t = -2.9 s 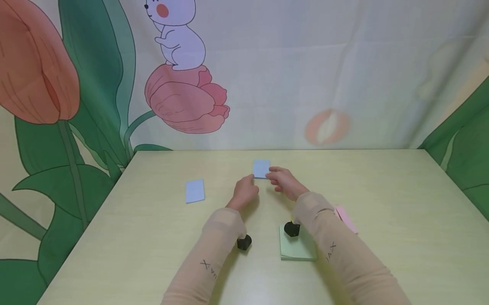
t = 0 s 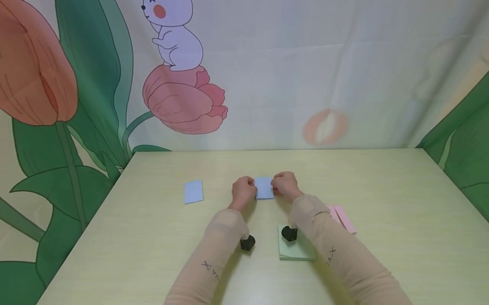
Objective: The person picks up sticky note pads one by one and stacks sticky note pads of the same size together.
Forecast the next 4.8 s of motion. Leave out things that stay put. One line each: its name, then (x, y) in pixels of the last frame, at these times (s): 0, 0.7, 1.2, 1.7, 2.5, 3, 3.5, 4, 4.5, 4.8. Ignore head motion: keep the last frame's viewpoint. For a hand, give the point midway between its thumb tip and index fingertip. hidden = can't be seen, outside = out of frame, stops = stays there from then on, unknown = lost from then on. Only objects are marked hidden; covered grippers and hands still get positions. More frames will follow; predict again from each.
blue sticky note pad: (264, 188) (264, 197) (263, 200) (261, 205) (258, 213) (255, 216) (254, 220) stops
left hand: (248, 182) (246, 189) (246, 191) (245, 195) (244, 201) (241, 204) stops
right hand: (264, 177) (264, 184) (264, 187) (263, 190) (260, 197) (258, 199) (257, 202) stops

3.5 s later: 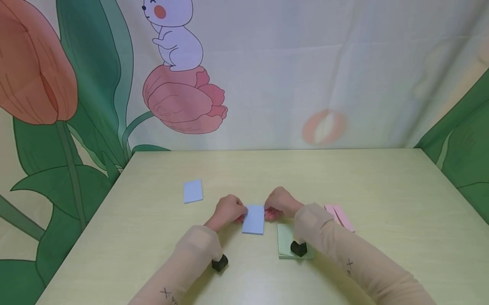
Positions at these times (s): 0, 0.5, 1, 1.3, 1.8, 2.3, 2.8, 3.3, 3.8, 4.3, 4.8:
left hand: (240, 207) (240, 207) (240, 208) (241, 208) (241, 208) (239, 208) (230, 197) (217, 189) (203, 184) (193, 183) (189, 188)

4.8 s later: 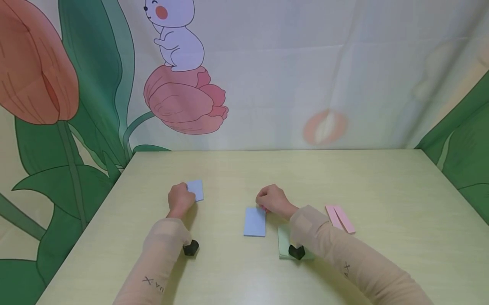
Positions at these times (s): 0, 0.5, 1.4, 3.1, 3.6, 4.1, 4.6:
blue sticky note pad: (195, 191) (198, 193) (212, 197) (235, 194) (238, 194) (242, 194) (249, 193)
left hand: (189, 188) (192, 190) (204, 191) (223, 193) (226, 190) (229, 190) (235, 190)
right hand: (251, 196) (251, 197) (251, 197) (243, 187) (241, 187) (244, 187) (250, 186)

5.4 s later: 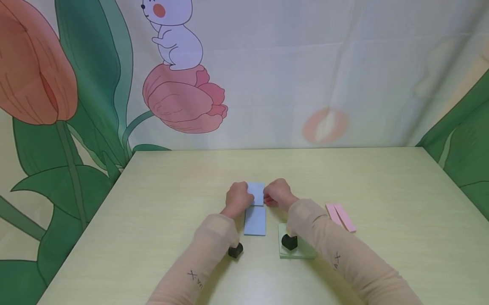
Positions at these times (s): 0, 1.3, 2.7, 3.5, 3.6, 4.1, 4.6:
blue sticky note pad: (255, 194) (257, 193) (256, 191) (255, 200) (255, 201) (255, 210) (256, 213)
left hand: (243, 191) (251, 189) (249, 185) (249, 193) (248, 194) (250, 200) (251, 203)
right hand: (257, 189) (258, 202) stops

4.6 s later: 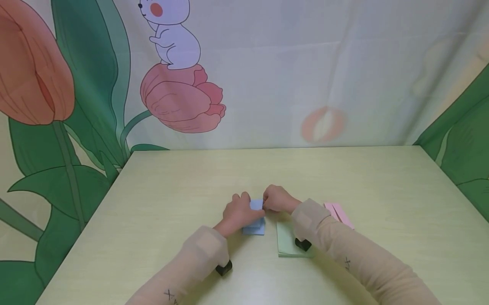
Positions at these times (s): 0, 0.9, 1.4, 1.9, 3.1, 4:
left hand: (249, 202) (250, 204) (237, 206) (239, 212) unknown
right hand: (258, 202) (260, 202) (262, 206) (258, 205) (255, 191) (249, 197)

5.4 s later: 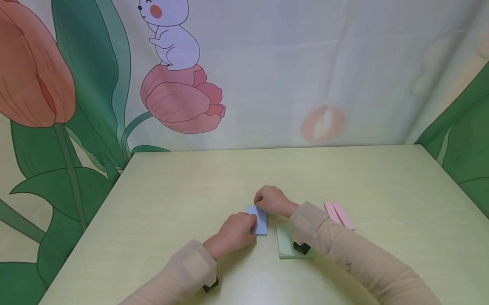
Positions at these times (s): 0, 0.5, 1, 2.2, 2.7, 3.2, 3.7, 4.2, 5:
left hand: (246, 224) (242, 226) (239, 210) (238, 221) (243, 224) (243, 223) (244, 223) (242, 225) (244, 236)
right hand: (250, 199) (252, 196) (263, 198) (260, 199) (254, 201) (254, 203) (253, 204) (254, 203) (267, 204)

